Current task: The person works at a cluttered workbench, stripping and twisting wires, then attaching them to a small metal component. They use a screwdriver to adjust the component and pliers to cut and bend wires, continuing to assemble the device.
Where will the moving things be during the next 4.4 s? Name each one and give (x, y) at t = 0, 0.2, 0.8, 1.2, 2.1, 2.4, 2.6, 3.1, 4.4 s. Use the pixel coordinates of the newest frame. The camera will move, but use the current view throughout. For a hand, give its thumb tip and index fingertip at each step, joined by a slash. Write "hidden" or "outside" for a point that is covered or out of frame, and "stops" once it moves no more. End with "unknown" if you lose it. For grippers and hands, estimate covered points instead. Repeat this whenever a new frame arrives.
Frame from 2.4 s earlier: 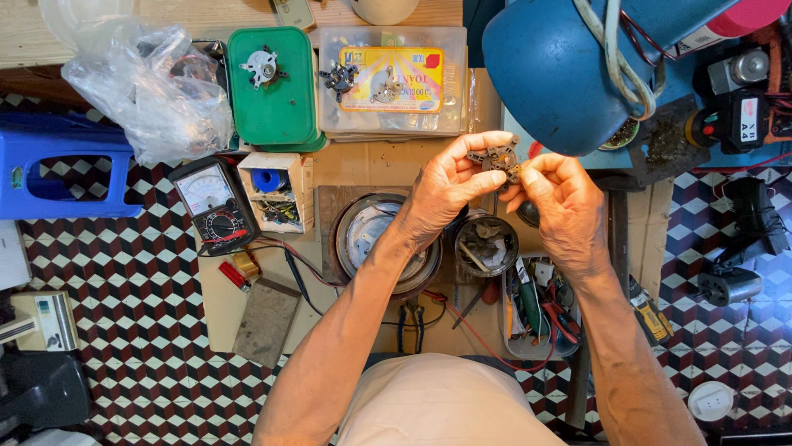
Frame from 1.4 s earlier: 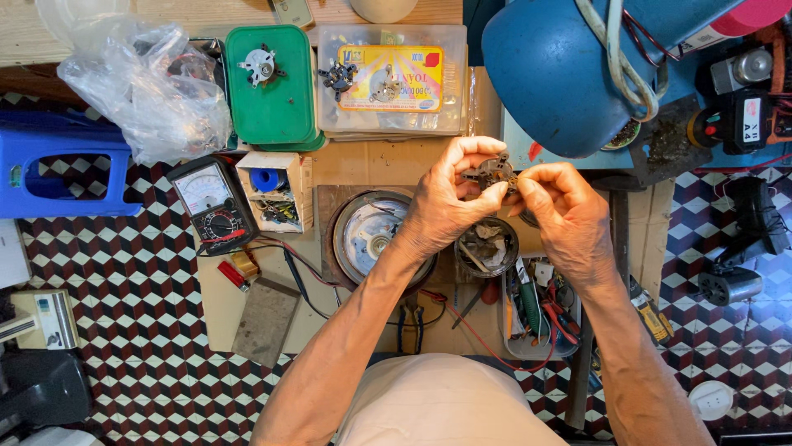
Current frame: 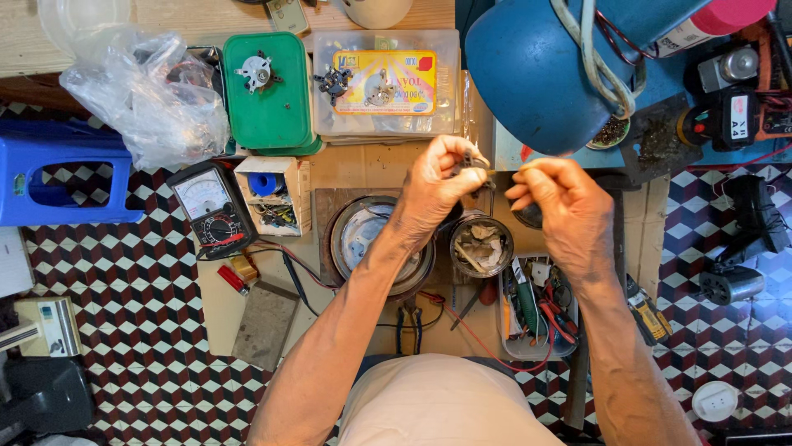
black kettle thermostat switch: (474, 168) (445, 153) (472, 176) (499, 182) (499, 173) (499, 176) (500, 178) (503, 181) (516, 196)
left hand: (479, 171)/(472, 154) (441, 145)/(433, 132) (467, 162)/(458, 148) (494, 166)/(489, 156) (505, 181)/(501, 149) (510, 184)/(504, 152) (513, 186)/(505, 154) (519, 186)/(507, 155) (522, 198)/(522, 175)
right hand: (533, 175)/(525, 171) (554, 164)/(551, 157) (552, 147)/(554, 149) (549, 140)/(551, 140) (528, 166)/(525, 160) (528, 166)/(526, 161) (528, 166)/(526, 161) (529, 169)/(527, 163) (544, 187)/(534, 183)

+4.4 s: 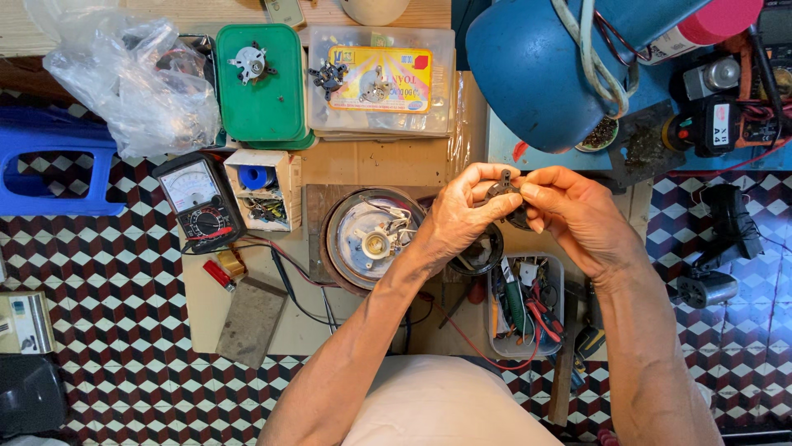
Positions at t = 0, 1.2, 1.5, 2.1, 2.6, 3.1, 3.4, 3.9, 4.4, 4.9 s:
black kettle thermostat switch: (506, 196) (500, 199) (494, 201) (426, 293) (361, 328) (379, 358) (400, 382) (398, 386) (417, 356) (440, 346)
left hand: (513, 198)/(513, 175) (508, 198)/(509, 176) (500, 202)/(503, 177) (427, 297)/(428, 256) (343, 309)/(359, 303) (387, 338)/(392, 343) (419, 368)/(421, 355) (417, 371)/(421, 358) (438, 334)/(441, 327) (453, 315)/(455, 309)
right hand: (533, 187)/(524, 183) (531, 186)/(519, 186) (544, 192)/(534, 194) (544, 314)/(542, 307) (506, 347)/(506, 335) (440, 357)/(437, 340) (436, 370)/(437, 345) (432, 376)/(436, 344) (503, 308)/(497, 290) (531, 239)/(532, 239)

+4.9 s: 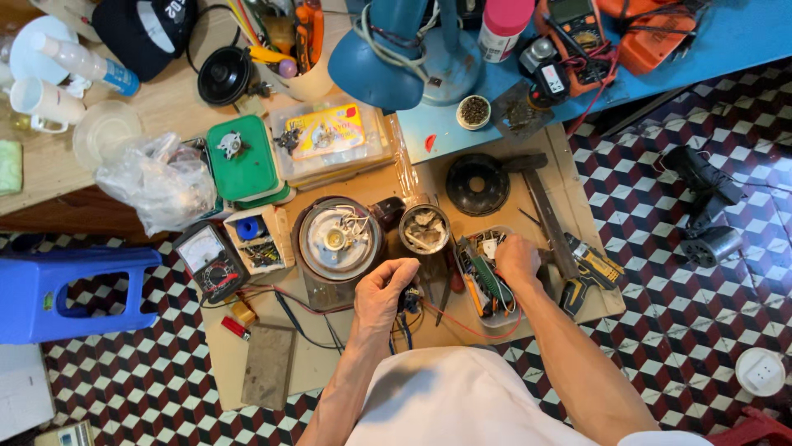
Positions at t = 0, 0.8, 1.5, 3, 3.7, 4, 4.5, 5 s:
black kettle thermostat switch: (411, 300) (422, 283) (392, 268) (391, 267) (390, 270) (388, 272) (388, 270) (410, 236)
black and red screwdriver: hidden (514, 262) (499, 328) (478, 223) (478, 224) (475, 228) (474, 237) (491, 209)
left hand: (411, 266)/(417, 269) (420, 250)/(429, 256) (386, 238)/(398, 243) (385, 233)/(399, 240) (386, 234)/(401, 241) (385, 237)/(400, 243) (387, 235)/(402, 246) (403, 199)/(420, 212)
right hand: (504, 244)/(508, 247) (521, 253)/(525, 254) (484, 281)/(476, 273) (421, 230)/(415, 226) (424, 232)/(416, 228) (422, 236)/(417, 230) (416, 239)/(414, 234) (433, 203)/(432, 193)

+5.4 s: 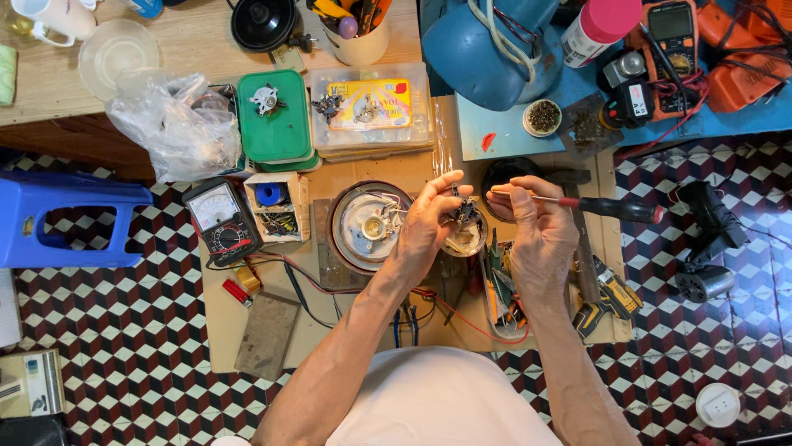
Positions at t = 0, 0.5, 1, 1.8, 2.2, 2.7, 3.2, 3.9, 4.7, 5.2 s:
black kettle thermostat switch: (462, 211) (461, 201) (462, 205) (458, 205) (457, 204) (457, 210) (461, 217) (460, 224) (455, 237) (441, 211)
black and red screwdriver: (580, 203) (547, 195) (545, 189) (532, 194) (529, 196) (529, 217) (549, 233) (552, 235) (520, 240) (506, 229)
left hand: (451, 196)/(461, 175) (460, 203)/(456, 169) (460, 206)/(458, 170) (458, 210)/(457, 171) (459, 210)/(457, 172) (459, 214)/(453, 174) (472, 228)/(457, 186) (470, 233)/(454, 189) (473, 234)/(469, 220) (456, 213)/(450, 184)
right hand: (518, 193)/(514, 182) (491, 190)/(488, 183) (492, 192)/(489, 183) (485, 197)/(484, 188) (482, 199)/(481, 190) (482, 207)/(481, 196) (491, 207)/(496, 218) (502, 199)/(487, 239) (471, 211)/(484, 234) (513, 246)/(519, 227)

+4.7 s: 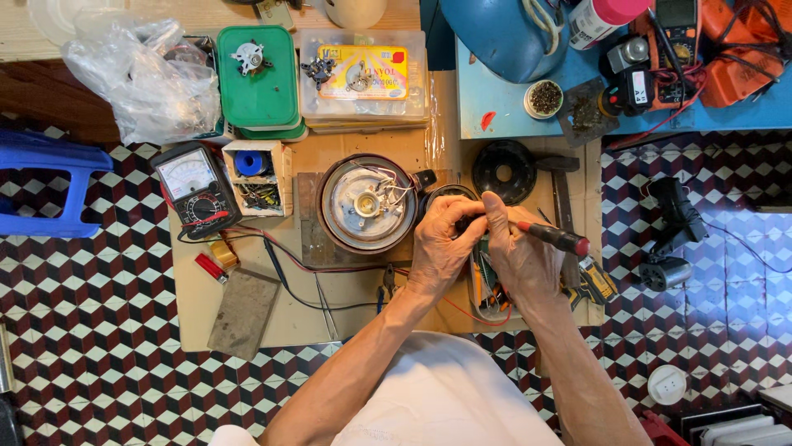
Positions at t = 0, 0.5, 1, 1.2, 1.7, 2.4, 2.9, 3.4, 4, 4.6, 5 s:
black kettle thermostat switch: (465, 223) (454, 195) (442, 183) (442, 183) (437, 180) (443, 177) (446, 181) (451, 178) (447, 180) (451, 181) (443, 171)
black and red screwdriver: (535, 229) (526, 218) (522, 209) (521, 209) (519, 206) (514, 211) (516, 210) (515, 209) (506, 213) (507, 208) (529, 204)
left hand: (485, 220)/(481, 206) (469, 198)/(466, 167) (454, 188)/(432, 125) (453, 189)/(436, 124) (452, 184)/(424, 121) (456, 185)/(427, 120) (457, 189)/(439, 121) (457, 194)/(449, 124) (453, 193)/(443, 127) (455, 193)/(449, 130) (456, 176)/(434, 123)
right hand: (487, 197)/(495, 221) (532, 236)/(540, 216) (531, 226)/(533, 209) (545, 215)/(535, 218) (529, 218)/(533, 212) (522, 221)/(524, 219) (518, 223)/(520, 204) (526, 218)/(517, 212) (509, 221)/(510, 212) (517, 215)/(510, 215) (540, 212)/(527, 215)

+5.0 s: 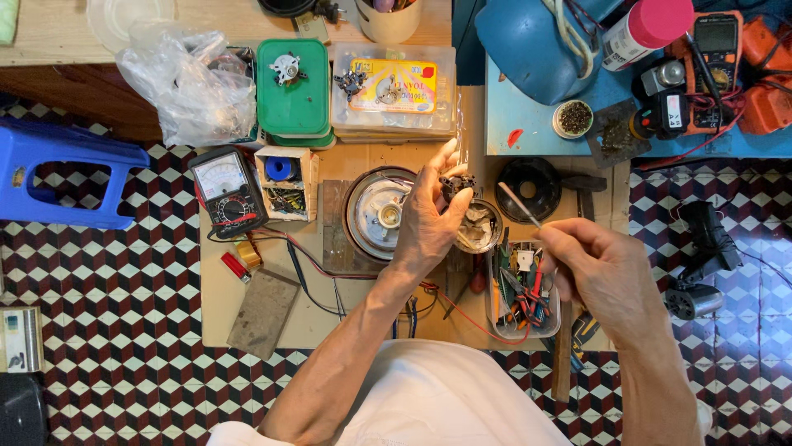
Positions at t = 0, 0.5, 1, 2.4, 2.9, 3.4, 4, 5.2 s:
black kettle thermostat switch: (457, 188) (467, 178) (362, 112) (389, 91) (502, 145) stops
black and red screwdriver: (540, 225) (548, 296) (533, 271) (547, 277) hidden hidden hidden hidden
silver metal thermostat plate: (389, 90) (389, 90) (389, 90) (404, 89) (522, 140) (553, 148) (534, 138) (526, 146)
left hand: (469, 194)/(451, 142) (472, 179)/(461, 141) (374, 105)/(360, 85) (402, 84)/(390, 80) (493, 135)/(491, 129) (496, 151)/(484, 140) (482, 141)/(496, 134) (484, 153)/(489, 133)
right hand: (551, 234)/(538, 236) (548, 275)/(535, 275) (533, 255)/(522, 261) (540, 290)/(545, 290) (536, 159)/(514, 134) (560, 164)/(554, 161) (536, 163)/(542, 156) (518, 175)/(530, 160)

